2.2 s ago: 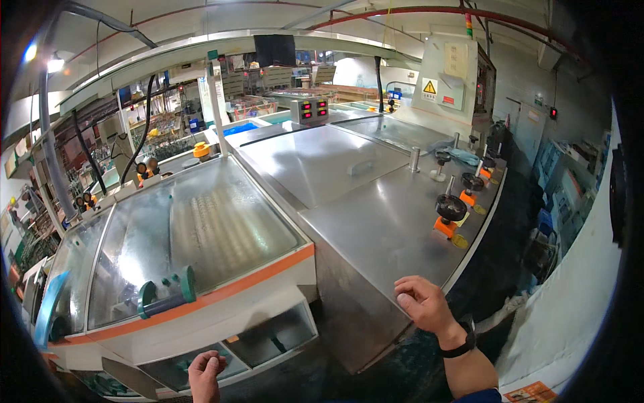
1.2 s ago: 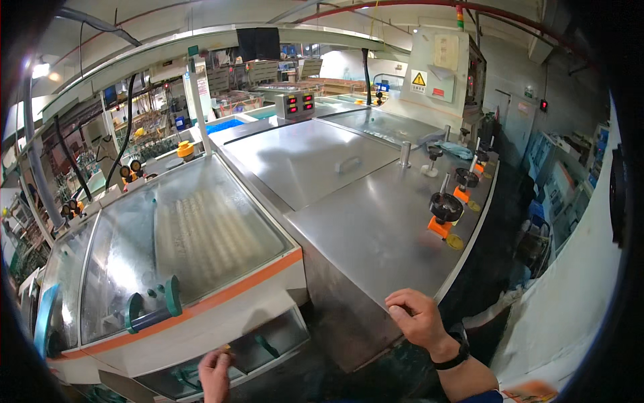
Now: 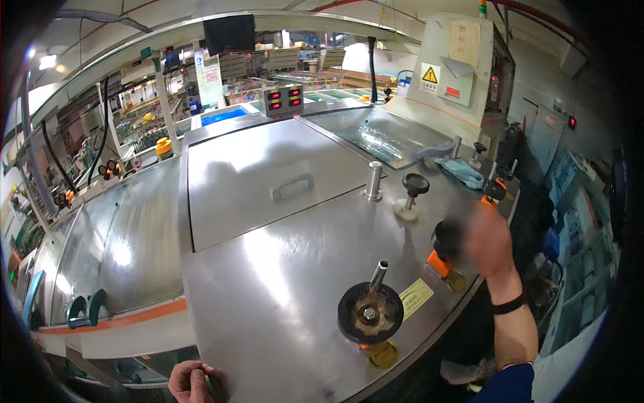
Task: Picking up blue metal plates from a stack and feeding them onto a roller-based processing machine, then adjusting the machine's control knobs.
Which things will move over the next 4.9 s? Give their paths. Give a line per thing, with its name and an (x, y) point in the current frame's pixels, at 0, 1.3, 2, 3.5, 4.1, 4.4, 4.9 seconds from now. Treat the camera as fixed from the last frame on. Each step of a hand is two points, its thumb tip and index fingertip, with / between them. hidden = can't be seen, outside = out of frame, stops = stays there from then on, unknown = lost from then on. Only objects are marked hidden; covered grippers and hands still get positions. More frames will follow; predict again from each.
left hand: (196, 368)/(200, 363) (220, 369)/(219, 360) (220, 366)/(219, 357) (187, 363)/(186, 353) (42, 268)/(45, 260) (111, 199)/(116, 196) (99, 293)/(100, 298)
right hand: (479, 216)/(473, 231) (475, 184)/(469, 189) (514, 198)/(511, 201) (506, 211)/(502, 213) (521, 227)/(517, 227) (516, 281)/(513, 283) (466, 340)/(462, 343)

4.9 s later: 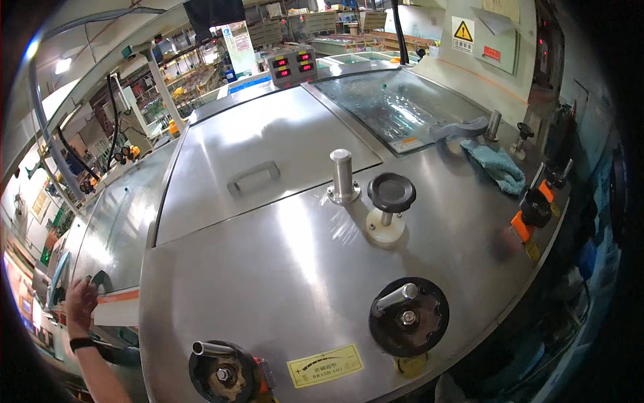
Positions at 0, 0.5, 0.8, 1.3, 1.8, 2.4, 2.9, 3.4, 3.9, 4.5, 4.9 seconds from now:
right hand: (456, 372)/(452, 373) (453, 366)/(449, 368) (452, 369)/(448, 371) (450, 372)/(446, 374) (450, 373)/(445, 376) (454, 383)/(451, 386) (540, 295)/(534, 288) (376, 306)/(379, 262) (437, 281)/(443, 294) (567, 166)/(562, 166) (550, 148)/(554, 149)

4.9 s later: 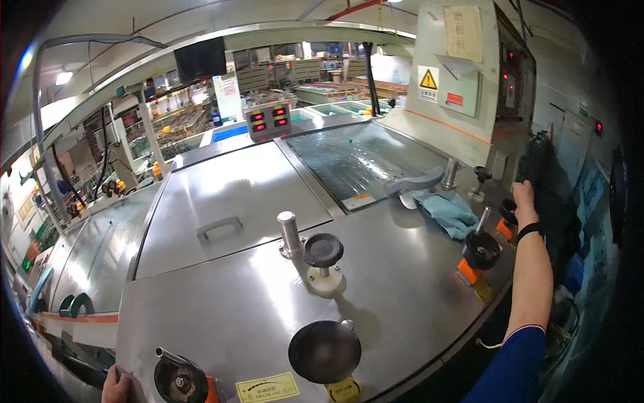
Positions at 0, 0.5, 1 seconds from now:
right hand: (515, 183)/(520, 181) (515, 181)/(514, 195) (526, 182)/(526, 177)

